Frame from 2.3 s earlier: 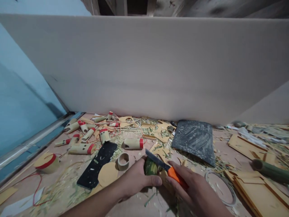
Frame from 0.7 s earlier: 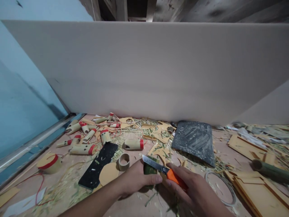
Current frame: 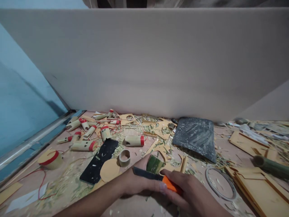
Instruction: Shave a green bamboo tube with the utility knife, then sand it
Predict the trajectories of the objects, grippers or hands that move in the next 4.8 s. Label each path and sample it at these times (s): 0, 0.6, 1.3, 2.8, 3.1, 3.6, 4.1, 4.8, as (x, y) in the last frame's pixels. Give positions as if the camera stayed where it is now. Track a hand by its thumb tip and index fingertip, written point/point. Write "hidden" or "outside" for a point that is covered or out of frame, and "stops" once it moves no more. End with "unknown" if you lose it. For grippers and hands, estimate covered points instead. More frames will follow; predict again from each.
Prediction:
orange utility knife: (168, 183) (183, 157) hidden (167, 180) (166, 180) (182, 156) (170, 177) (168, 176)
left hand: (168, 194)/(163, 165) (164, 165)/(157, 162) (165, 187)/(159, 162) (167, 187)/(159, 165) (167, 186)/(160, 167) (164, 166)/(157, 164) (166, 186)/(162, 171) (166, 175)/(159, 171)
right hand: (161, 189)/(164, 191) (178, 158)/(179, 156) unknown

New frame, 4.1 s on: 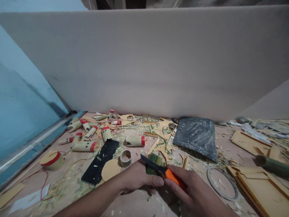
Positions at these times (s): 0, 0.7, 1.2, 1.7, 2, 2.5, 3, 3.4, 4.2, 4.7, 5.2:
orange utility knife: (171, 176) (169, 176) (175, 172) (170, 173) (184, 156) (172, 175) (173, 169) (178, 167) (176, 171) (171, 182) (178, 160)
left hand: (168, 185)/(163, 170) (167, 175)/(160, 170) (169, 182)/(160, 168) (166, 169)/(159, 171) (165, 169)/(158, 168) (165, 173)/(160, 170) (165, 164)/(158, 167) (163, 164)/(160, 165) (167, 179)/(161, 163) (171, 191)/(164, 168) (166, 166)/(159, 168)
right hand: (166, 179)/(167, 183) (167, 175)/(167, 175) (169, 175)/(171, 180) (167, 173)/(164, 167) (181, 155)/(179, 150) (167, 180)/(164, 174) (170, 171)/(167, 161) (174, 167)/(172, 160) (170, 173)/(167, 167) (164, 189)/(169, 194) (174, 163)/(173, 160)

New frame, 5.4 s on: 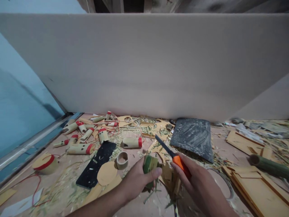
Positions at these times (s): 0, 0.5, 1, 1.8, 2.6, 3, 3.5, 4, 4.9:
orange utility knife: (178, 162) (169, 180) (176, 163) (173, 167) (168, 175) (175, 164) (171, 174) (170, 166) (168, 172)
left hand: (162, 167)/(155, 167) (167, 182)/(160, 170) (162, 168)/(156, 168) (162, 172)/(156, 160) (164, 173)/(158, 171) (162, 168)/(157, 165) (165, 173)/(157, 168) (161, 165)/(155, 170) (161, 165)/(155, 170)
right hand: (174, 163)/(173, 157) (163, 187)/(162, 187) (172, 164)/(171, 158) (172, 171)/(166, 157) (167, 173)/(163, 164) (172, 165)/(169, 156) (169, 177)/(161, 164) (168, 172)/(166, 160) (165, 177)/(163, 165)

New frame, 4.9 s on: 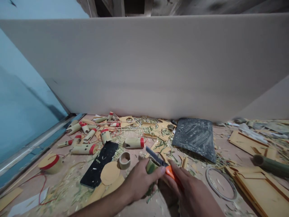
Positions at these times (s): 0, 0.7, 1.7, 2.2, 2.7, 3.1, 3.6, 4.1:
short green bamboo tube: (152, 168) (153, 168) (155, 167) (155, 167) (155, 168) (153, 167) (158, 172) (154, 168)
orange utility knife: (171, 172) (182, 172) (170, 181) (170, 183) (172, 168) (175, 169) (179, 173) (179, 168)
left hand: (164, 165)/(157, 170) (164, 170)/(160, 164) (168, 190)/(162, 168) (168, 187)/(162, 167) (165, 170)/(160, 165) (168, 176)/(159, 163) (172, 196)/(159, 162) (168, 180)/(160, 165)
right hand: (167, 177)/(165, 165) (178, 158)/(167, 174) (167, 187)/(167, 189) (165, 190)/(165, 194) (170, 172)/(168, 166) (172, 171)/(171, 173) (169, 178)/(171, 182) (174, 172)/(172, 168)

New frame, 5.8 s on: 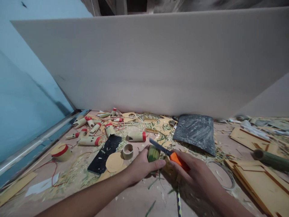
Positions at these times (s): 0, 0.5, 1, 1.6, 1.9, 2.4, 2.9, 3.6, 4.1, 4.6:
short green bamboo tube: (154, 156) (157, 158) (154, 158) (153, 158) (154, 159) (157, 158) (155, 158) (155, 163) (153, 163) (152, 163)
orange utility knife: (175, 159) (171, 171) (169, 163) (178, 148) (176, 157) (170, 169) (176, 167) (185, 164) (175, 162) (173, 163)
left hand: (167, 160)/(159, 154) (171, 175)/(163, 159) (168, 158)/(160, 161) (162, 153)/(157, 151) (163, 159)/(158, 153) (171, 178)/(164, 159) (168, 158)/(162, 154) (168, 160)/(161, 153) (170, 163)/(162, 156) (170, 165)/(164, 162)
right hand: (171, 161)/(173, 162) (165, 176)/(164, 176) (163, 166)/(168, 171) (172, 150)/(175, 155) (170, 159)/(175, 165) (164, 174)/(167, 177) unknown

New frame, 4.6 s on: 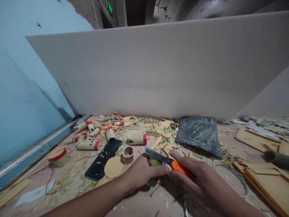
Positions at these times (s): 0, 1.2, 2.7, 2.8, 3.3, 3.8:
orange utility knife: (177, 166) (175, 172) (177, 163) (175, 167) (175, 173) (177, 163)
left hand: (173, 168)/(167, 165) (172, 170)/(165, 164) (170, 162)/(163, 160) (172, 166)/(165, 161) (172, 167)/(166, 164) (169, 164)/(163, 157)
right hand: (174, 171)/(166, 154) (169, 176)/(163, 159) (171, 165)/(168, 157) (169, 170)/(166, 163) (170, 172)/(167, 160) (170, 165)/(170, 167)

